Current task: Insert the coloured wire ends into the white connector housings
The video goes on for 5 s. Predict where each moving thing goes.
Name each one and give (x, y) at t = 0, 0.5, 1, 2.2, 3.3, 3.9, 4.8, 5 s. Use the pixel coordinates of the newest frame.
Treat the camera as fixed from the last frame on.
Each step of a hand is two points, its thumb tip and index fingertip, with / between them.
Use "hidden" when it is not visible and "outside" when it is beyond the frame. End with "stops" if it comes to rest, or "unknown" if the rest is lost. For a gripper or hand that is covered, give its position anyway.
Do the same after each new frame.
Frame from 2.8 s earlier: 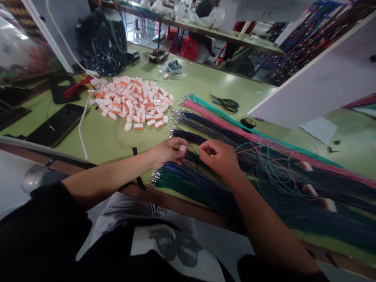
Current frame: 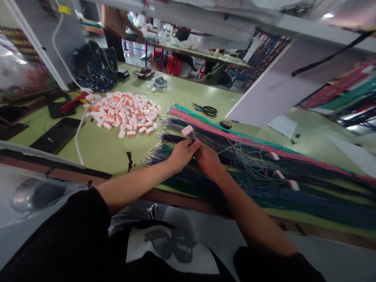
white and orange connector with coloured wires: (187, 131) (196, 132) (198, 136) (203, 134) (220, 139) (210, 135) (201, 134) (206, 138)
black tape roll: (226, 125) (225, 124) (210, 119) (202, 151) (198, 146) (207, 149) (205, 151) (209, 153)
left hand: (198, 142)/(198, 148) (204, 146)/(206, 150) (204, 149)/(205, 153) (193, 152)/(195, 150) (210, 151)/(204, 147) (202, 153)/(199, 148) (198, 147)/(194, 153) (201, 151)/(197, 156)
right hand: (192, 148)/(189, 152) (227, 124)/(228, 125) (211, 119)/(212, 120) (205, 153)/(201, 151) (210, 144)/(210, 143) (205, 154)/(200, 148) (202, 157)/(199, 156) (207, 163)/(204, 163)

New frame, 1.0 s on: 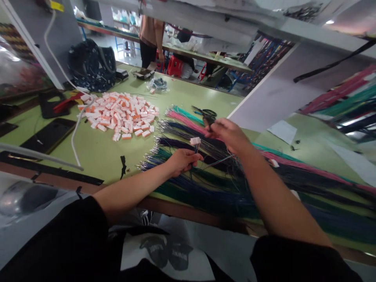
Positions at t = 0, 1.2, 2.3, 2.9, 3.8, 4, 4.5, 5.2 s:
white and orange connector with coloured wires: (195, 141) (200, 139) (218, 146) (208, 141) (199, 140) (204, 144) (218, 154) (274, 178)
black tape roll: (209, 123) (199, 156) (195, 152) (204, 155) (203, 157) (206, 159) (227, 155) (335, 182)
left hand: (201, 155)/(202, 160) (190, 157)/(192, 156) (207, 158)/(201, 153) (199, 160)/(196, 154) (195, 152)/(191, 159) (198, 157)/(194, 162) (203, 165)/(208, 160) (248, 192)/(261, 188)
right hand: (209, 123)/(210, 125) (202, 159)/(198, 156) (207, 151)/(207, 149) (202, 160)/(197, 154) (199, 164)/(196, 162) (204, 170)/(201, 169) (212, 157)/(213, 146) (322, 179)/(325, 180)

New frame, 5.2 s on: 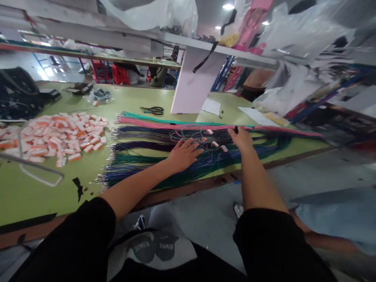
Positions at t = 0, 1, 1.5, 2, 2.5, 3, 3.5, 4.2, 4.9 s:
black tape roll: (236, 129) (235, 131) (227, 133) (212, 151) (207, 152) (209, 153) (191, 145) (202, 147) (197, 150)
white and orange connector with coloured wires: (215, 144) (222, 137) (214, 136) (206, 131) (216, 137) (217, 138) (212, 143) (215, 140) (208, 141)
left hand: (194, 157)/(201, 150) (215, 152)/(213, 147) (204, 151)/(200, 147) (198, 147)/(194, 145) (201, 152)/(199, 149) (202, 143)/(194, 147) (203, 153)/(195, 150) (199, 149)/(200, 147) unknown
right hand: (230, 130)/(233, 130) (220, 135)/(223, 127) (211, 134)/(217, 127) (208, 150)/(213, 131) (201, 147)/(200, 138) (204, 151)/(200, 149) (197, 152)/(193, 147) (197, 149)/(197, 136) (185, 163)/(183, 165)

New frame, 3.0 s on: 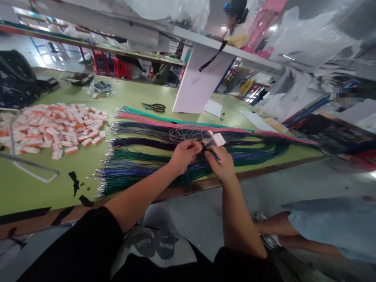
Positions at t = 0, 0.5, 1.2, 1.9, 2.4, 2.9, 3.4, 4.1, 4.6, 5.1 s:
black tape roll: (211, 154) (194, 145) (205, 148) (199, 150) (220, 148) (247, 135) (228, 125) (159, 107) (154, 106) (149, 113)
white and orange connector with coloured wires: (219, 139) (214, 144) (216, 141) (209, 142) (205, 143) (213, 143) stops
left hand: (205, 144)/(197, 148) (205, 154)/(197, 151) (201, 150)/(202, 148) unknown
right hand: (205, 152)/(202, 149) (199, 152)/(195, 147) (199, 150)/(200, 137) (185, 163)/(184, 165) (207, 146)/(208, 143) (235, 134)/(239, 133) (226, 125)/(225, 125) (158, 111)/(157, 107) (151, 106)/(149, 102) (134, 164)/(134, 167)

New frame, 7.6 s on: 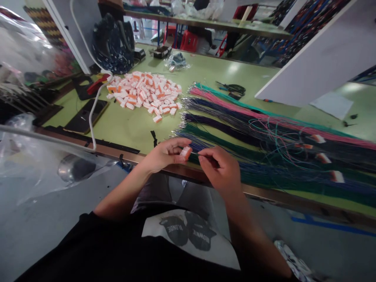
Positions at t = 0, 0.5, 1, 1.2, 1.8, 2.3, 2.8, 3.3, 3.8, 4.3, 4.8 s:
dark green wire: (197, 154) (196, 157) (196, 158) (196, 158) (193, 161) (191, 163) (198, 164) (189, 162) (188, 164) (194, 164) (194, 163)
left hand: (188, 160)/(190, 144) (188, 160)/(189, 144) (188, 160)/(189, 145) (188, 160)/(189, 145) (190, 162)/(189, 149) (189, 165)/(189, 152) (189, 167)/(189, 153) (188, 166)/(187, 152) (187, 167)/(189, 152) (185, 166)/(186, 152) (188, 156)/(185, 149)
right hand: (201, 156)/(197, 157) (199, 157)/(196, 160) (199, 158)/(196, 162) (199, 159)/(196, 162) (197, 162)/(194, 167) (194, 163)/(191, 166) (218, 149)/(213, 149) (190, 163)/(185, 164) (188, 163)/(185, 170) (211, 152)/(208, 153) (215, 146)/(215, 145)

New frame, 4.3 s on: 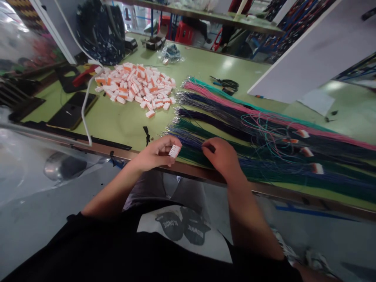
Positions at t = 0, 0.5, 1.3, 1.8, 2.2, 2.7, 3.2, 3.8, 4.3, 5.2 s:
blue wire: hidden (206, 145) (184, 152) (181, 153) (179, 154) hidden hidden hidden hidden hidden
dark grey wire: hidden hidden hidden hidden hidden (221, 139) (202, 137) (184, 150) (184, 151) (181, 153)
left hand: (178, 162)/(179, 147) (181, 151)/(179, 144) (178, 150)/(178, 142) (179, 150)/(179, 145) (181, 154)/(179, 148) (180, 156)/(180, 149) (180, 150)/(179, 143) (179, 150)/(178, 143) (180, 149)/(178, 142) (181, 155)/(178, 146)
right hand: (204, 147)/(201, 148) (208, 141)/(207, 140) (188, 152)/(185, 156) (185, 153)/(182, 158) (181, 156)/(178, 160) (222, 140)/(222, 141) (205, 139)/(202, 136) (188, 150)/(185, 155) (187, 151)/(185, 157) (184, 154)/(181, 159)

